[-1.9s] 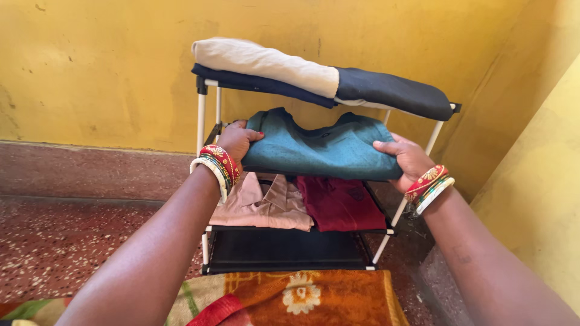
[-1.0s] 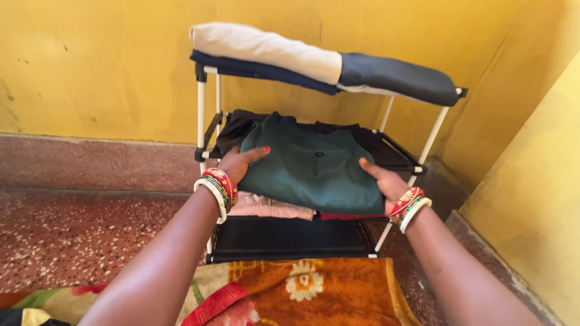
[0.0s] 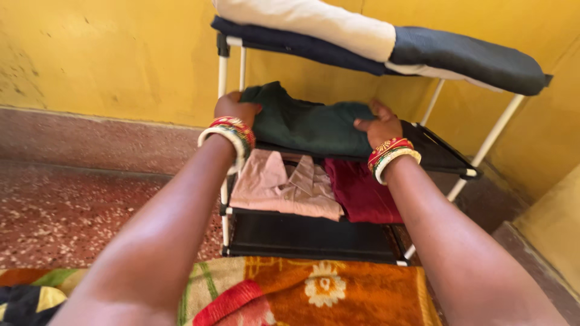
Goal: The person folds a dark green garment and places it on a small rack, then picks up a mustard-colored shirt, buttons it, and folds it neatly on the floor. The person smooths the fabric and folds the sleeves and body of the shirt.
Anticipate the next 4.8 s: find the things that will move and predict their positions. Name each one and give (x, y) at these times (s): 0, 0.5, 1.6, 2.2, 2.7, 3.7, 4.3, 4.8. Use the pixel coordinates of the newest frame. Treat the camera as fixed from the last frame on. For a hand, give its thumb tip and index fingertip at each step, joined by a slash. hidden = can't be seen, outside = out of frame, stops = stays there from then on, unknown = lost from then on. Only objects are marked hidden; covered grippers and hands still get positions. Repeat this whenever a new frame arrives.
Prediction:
dark green folded garment: (308, 124) (296, 134) (296, 134) (296, 134) hidden hidden hidden hidden
left hand: (260, 104)/(250, 97) (266, 154)/(265, 128) (200, 317)/(216, 231) outside outside outside outside outside
right hand: (356, 117)/(371, 98) (321, 176)/(332, 141) (274, 271)/(291, 202) outside outside outside outside outside/(460, 306)

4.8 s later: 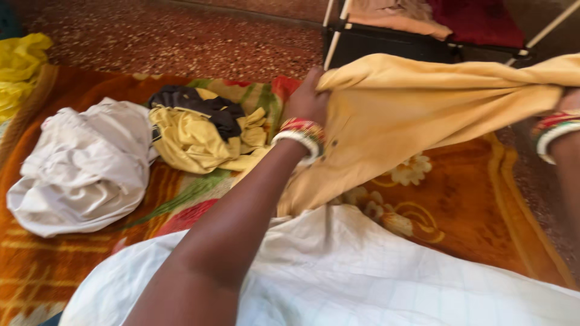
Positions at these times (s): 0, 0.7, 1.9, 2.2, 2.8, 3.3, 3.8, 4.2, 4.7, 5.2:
mustard button-up shirt: (394, 113) (378, 168) (425, 169) (410, 166) (411, 173) (416, 174) (413, 175) (410, 172) (410, 172) (406, 164)
left hand: (325, 94)/(323, 79) (295, 172)/(275, 163) (342, 155)/(336, 147) (315, 156)/(301, 176) (339, 163)/(330, 168) (346, 165)/(342, 161) (344, 167)/(337, 166) (348, 174)/(338, 162) (342, 167)/(337, 162) (335, 158)/(332, 156)
right hand: (552, 55)/(568, 47) (396, 172)/(398, 158) (352, 189)/(355, 171) (373, 179)/(366, 176) (345, 182)/(350, 169) (351, 161)/(354, 160) (349, 161)/(350, 163) (346, 163)/(346, 168) (348, 160)/(349, 163) (370, 153)/(368, 156)

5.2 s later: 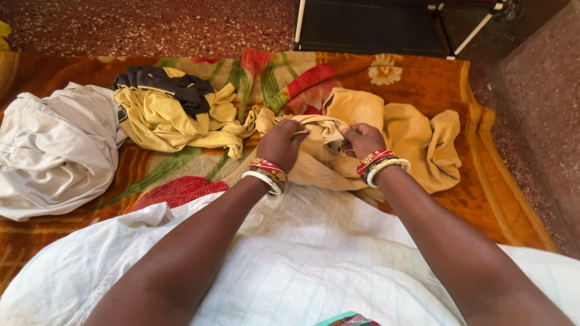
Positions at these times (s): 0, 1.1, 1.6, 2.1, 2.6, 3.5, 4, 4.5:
mustard button-up shirt: (372, 136) (376, 140) (375, 145) stops
left hand: (303, 134)/(301, 132) (313, 139)/(310, 135) (313, 145)/(308, 142) (320, 149)/(309, 139) (313, 154)/(305, 149) (300, 142)/(298, 133) (310, 140)/(306, 142) (316, 143)/(309, 143)
right hand: (343, 128)/(341, 132) (319, 140)/(318, 139) (320, 142)/(323, 141) (322, 140)/(321, 143) (318, 146)/(318, 147) (338, 127)/(337, 128) (314, 144)/(317, 136) (319, 142)/(321, 138)

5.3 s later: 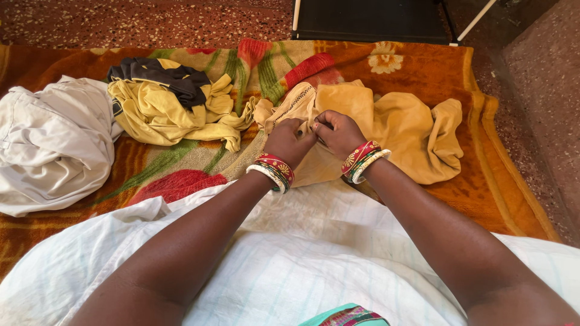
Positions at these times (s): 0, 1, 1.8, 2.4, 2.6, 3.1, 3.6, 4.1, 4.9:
mustard button-up shirt: (372, 131) (376, 138) (384, 84) (409, 152) (398, 144) (385, 153) (386, 138) (415, 126) (399, 140)
left hand: (313, 133)/(304, 123) (341, 116)/(330, 103) (281, 12)/(278, 12) (320, 120)/(321, 100) (305, 125)/(303, 109) (311, 129)/(303, 124) (321, 100)/(312, 91) (339, 100)/(340, 92) (338, 132)/(330, 134)
right hand: (313, 126)/(312, 128) (347, 84)/(346, 87) (495, 91)/(486, 80) (331, 127)/(330, 114) (337, 127)/(334, 126) (349, 126)/(369, 106) (364, 116)/(378, 101) (350, 100)/(354, 97) (342, 131)/(349, 130)

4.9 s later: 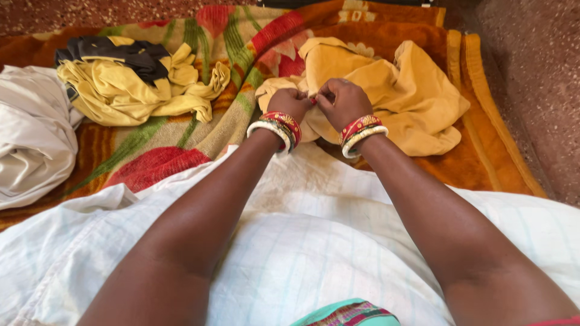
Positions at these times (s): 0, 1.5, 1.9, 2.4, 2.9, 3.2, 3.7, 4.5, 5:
mustard button-up shirt: (376, 100) (378, 93) (373, 91) stops
left hand: (314, 100)/(307, 103) (305, 83)/(300, 77) (315, 97)/(308, 97) (314, 101)/(313, 104) (316, 101)/(312, 101) (316, 100)/(311, 100) (320, 106)/(316, 102) (314, 99)/(311, 98) (311, 93)/(310, 98)
right hand: (318, 95)/(324, 94) (345, 77)/(345, 78) (321, 90)/(321, 82) (318, 100)/(322, 95) (320, 99)/(325, 97) (322, 96)/(322, 103) (325, 101)/(325, 105) (318, 103)/(322, 93) (316, 97)/(323, 92)

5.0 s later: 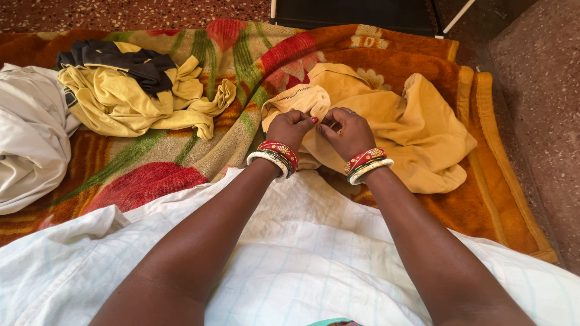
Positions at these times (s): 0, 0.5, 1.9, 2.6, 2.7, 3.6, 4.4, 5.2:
mustard button-up shirt: (379, 125) (380, 127) (368, 128) (349, 121) (354, 125) (367, 135) (381, 131) (379, 133)
left hand: (314, 121)/(312, 126) (312, 133)/(310, 130) (260, 149)/(264, 145) (242, 110)/(249, 95) (261, 118)/(268, 108) (314, 114)/(308, 116) (315, 140)/(310, 142) (310, 138)/(303, 147)
right hand: (319, 127)/(326, 123) (319, 140)/(324, 129) (348, 146)/(346, 137) (363, 81)/(367, 87) (350, 91)/(355, 95) (353, 110)/(354, 115) (321, 136)/(321, 136) (317, 140)/(319, 135)

